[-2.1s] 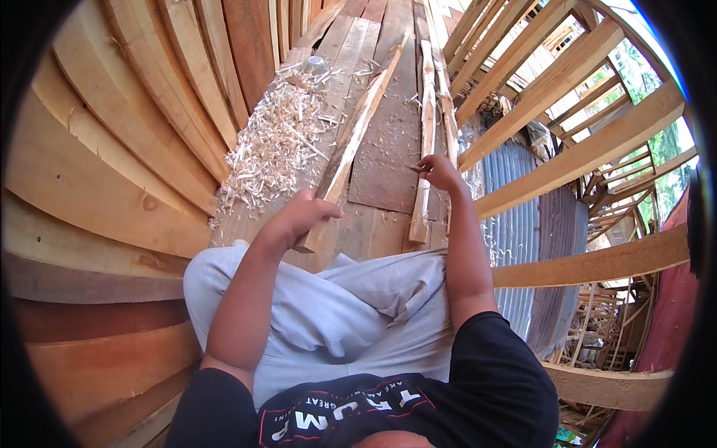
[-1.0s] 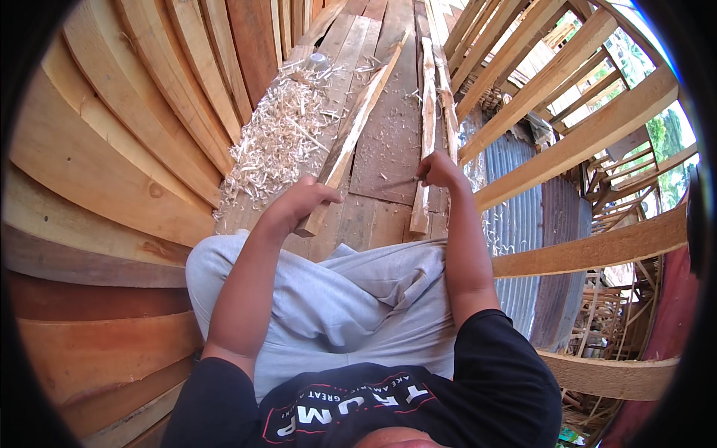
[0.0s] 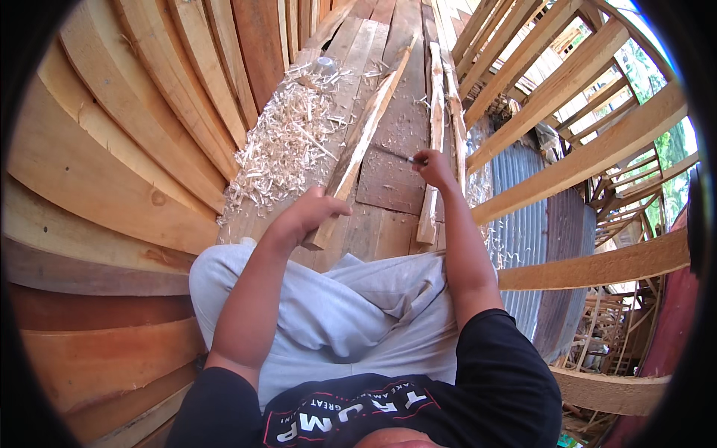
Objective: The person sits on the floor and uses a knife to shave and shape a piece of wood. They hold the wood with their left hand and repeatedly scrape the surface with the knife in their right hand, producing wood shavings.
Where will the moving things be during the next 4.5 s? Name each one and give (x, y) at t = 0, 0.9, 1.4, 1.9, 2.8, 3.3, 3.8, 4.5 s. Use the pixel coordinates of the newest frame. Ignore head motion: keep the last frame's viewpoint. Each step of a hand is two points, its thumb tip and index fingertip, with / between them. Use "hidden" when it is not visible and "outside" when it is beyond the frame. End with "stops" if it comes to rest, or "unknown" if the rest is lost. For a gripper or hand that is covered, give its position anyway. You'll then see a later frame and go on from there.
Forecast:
steel-bladed knife: (401, 156) (407, 179) (415, 159) (413, 197) (385, 171) (387, 163) (403, 153) (373, 182)
right hand: (413, 170)/(413, 163) (418, 181)/(413, 172) (429, 164)/(427, 160) (435, 188)/(428, 180) (395, 182)/(400, 179) (393, 175)/(403, 178) (395, 170)/(402, 170) (384, 194)/(386, 185)

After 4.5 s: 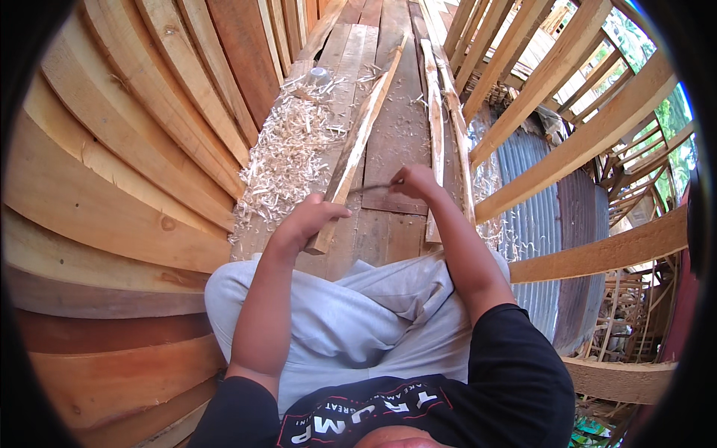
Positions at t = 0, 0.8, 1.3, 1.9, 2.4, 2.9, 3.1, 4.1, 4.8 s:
long wooden stick: (355, 146) (357, 145) (358, 145) (357, 146) (356, 148) (356, 146) (360, 143) (384, 137) (383, 134)
steel-bladed knife: (381, 186) (401, 158) (393, 207) (396, 167) (389, 199) (396, 149) (384, 181) (410, 166) (408, 141)
left hand: (349, 214)/(338, 208) (350, 212)/(340, 207) (349, 213)/(338, 208) (348, 213)/(341, 206) (349, 213)/(340, 207) (349, 215)/(340, 209) (349, 209)/(341, 209) (363, 217)/(354, 217) (358, 219)/(361, 213)
right hand: (393, 197)/(394, 188) (415, 173)/(418, 170) (412, 198)/(409, 193) (410, 172)/(405, 167) (407, 185)/(401, 178) (406, 166)/(405, 157) (404, 180)/(400, 175) (414, 165)/(416, 175) (409, 147)/(401, 161)

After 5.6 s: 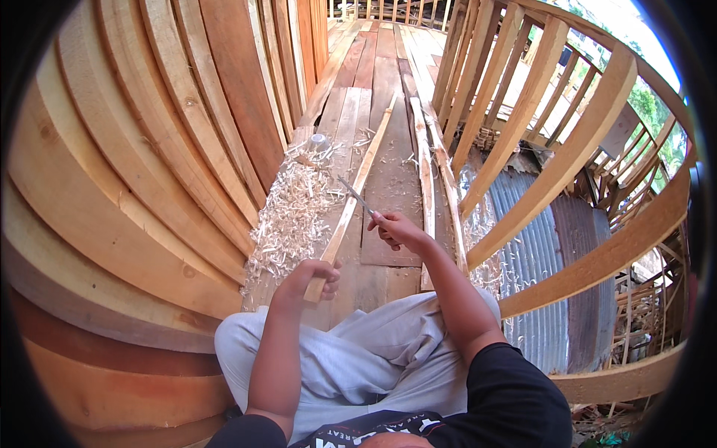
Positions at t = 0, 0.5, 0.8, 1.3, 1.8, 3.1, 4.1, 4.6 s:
long wooden stick: (355, 193) (355, 194) (350, 199) (354, 200) (364, 204) (361, 203) (358, 207) (359, 200)
steel-bladed knife: (362, 202) (356, 215) (359, 232) (348, 223) (357, 226) (353, 256) (358, 256) (360, 239)
left hand: (332, 273)/(338, 266) (341, 285)/(332, 272) (335, 286)/(323, 272) (341, 283)/(331, 272) (354, 273)/(351, 275) (350, 285)/(339, 277) (350, 287)/(340, 279) (348, 278)/(335, 267)
right hand: (373, 217)/(373, 230) (370, 226)/(375, 227) (363, 235)/(371, 239) (364, 227)/(375, 252) (376, 222)/(381, 243) (371, 240)/(383, 252) (371, 241)/(384, 256) (374, 225)/(384, 238)

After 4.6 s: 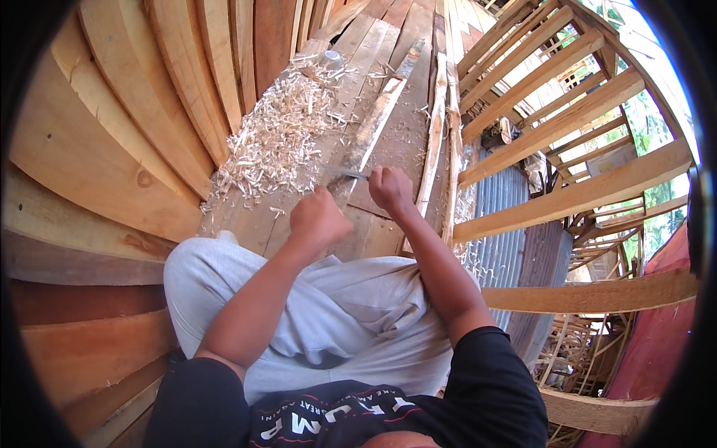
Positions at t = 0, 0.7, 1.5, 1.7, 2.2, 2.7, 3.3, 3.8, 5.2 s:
steel-bladed knife: (354, 175) (333, 180) (333, 172) (339, 171) (339, 172) (357, 152) (411, 151) (374, 156) (378, 123)
left hand: (334, 217)/(319, 200) (326, 221)/(315, 206) (321, 219)/(309, 201) (322, 219)/(309, 201) (326, 221)/(313, 206) (328, 224)/(313, 207) (348, 240)/(333, 223) (351, 244)/(338, 237) (336, 173)/(349, 212)
right hand: (375, 164)/(380, 181) (371, 167)/(375, 182) (368, 165)/(374, 182) (365, 169)/(370, 186) (368, 163)/(373, 179) (378, 153)/(379, 173) (420, 144)/(416, 160) (387, 157)/(392, 169) (397, 139)/(385, 158)

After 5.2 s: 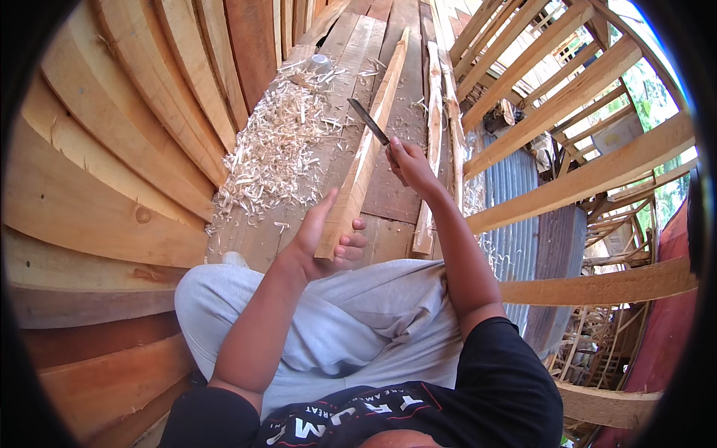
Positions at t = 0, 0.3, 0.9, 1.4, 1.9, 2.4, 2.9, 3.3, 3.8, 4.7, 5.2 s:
steel-bladed knife: (373, 127) (375, 130) (379, 129) (372, 130) (364, 134) (371, 136) (358, 146) (348, 145) (348, 147) (361, 146) (367, 137)
left hand: (333, 186)/(350, 225) (339, 191)/(353, 231) (340, 196)/(353, 234) (342, 194)/(354, 233) (335, 195)/(346, 233) (333, 189)/(344, 227) (329, 190)/(335, 226) (325, 188)/(333, 225) (332, 190)/(340, 225) (337, 191)/(345, 225) (337, 190)/(346, 223)
right hand: (394, 140)/(384, 161) (391, 139)/(392, 161) (397, 145)/(395, 161) (390, 147)/(391, 160) (387, 145)/(383, 163) (385, 152)/(384, 168) (382, 153)/(379, 171) (372, 154)/(373, 170) (372, 161)/(372, 177) (382, 157)/(383, 172) (387, 149)/(387, 165)

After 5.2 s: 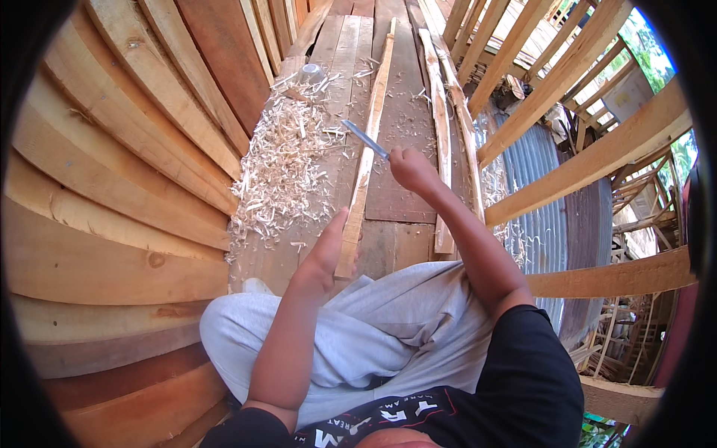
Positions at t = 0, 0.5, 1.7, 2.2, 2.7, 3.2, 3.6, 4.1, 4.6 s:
steel-bladed knife: (370, 142) (373, 144) (359, 149) (363, 148) (344, 163) (350, 158) (350, 155) (341, 167) (343, 162)
right hand: (392, 151)/(395, 167) (396, 153)/(398, 173) (386, 155)/(387, 174) (388, 153)/(389, 172) (374, 167)/(377, 180) (382, 160)/(383, 180) (382, 162)/(383, 181) (376, 171)/(379, 183) (366, 168)/(374, 196)

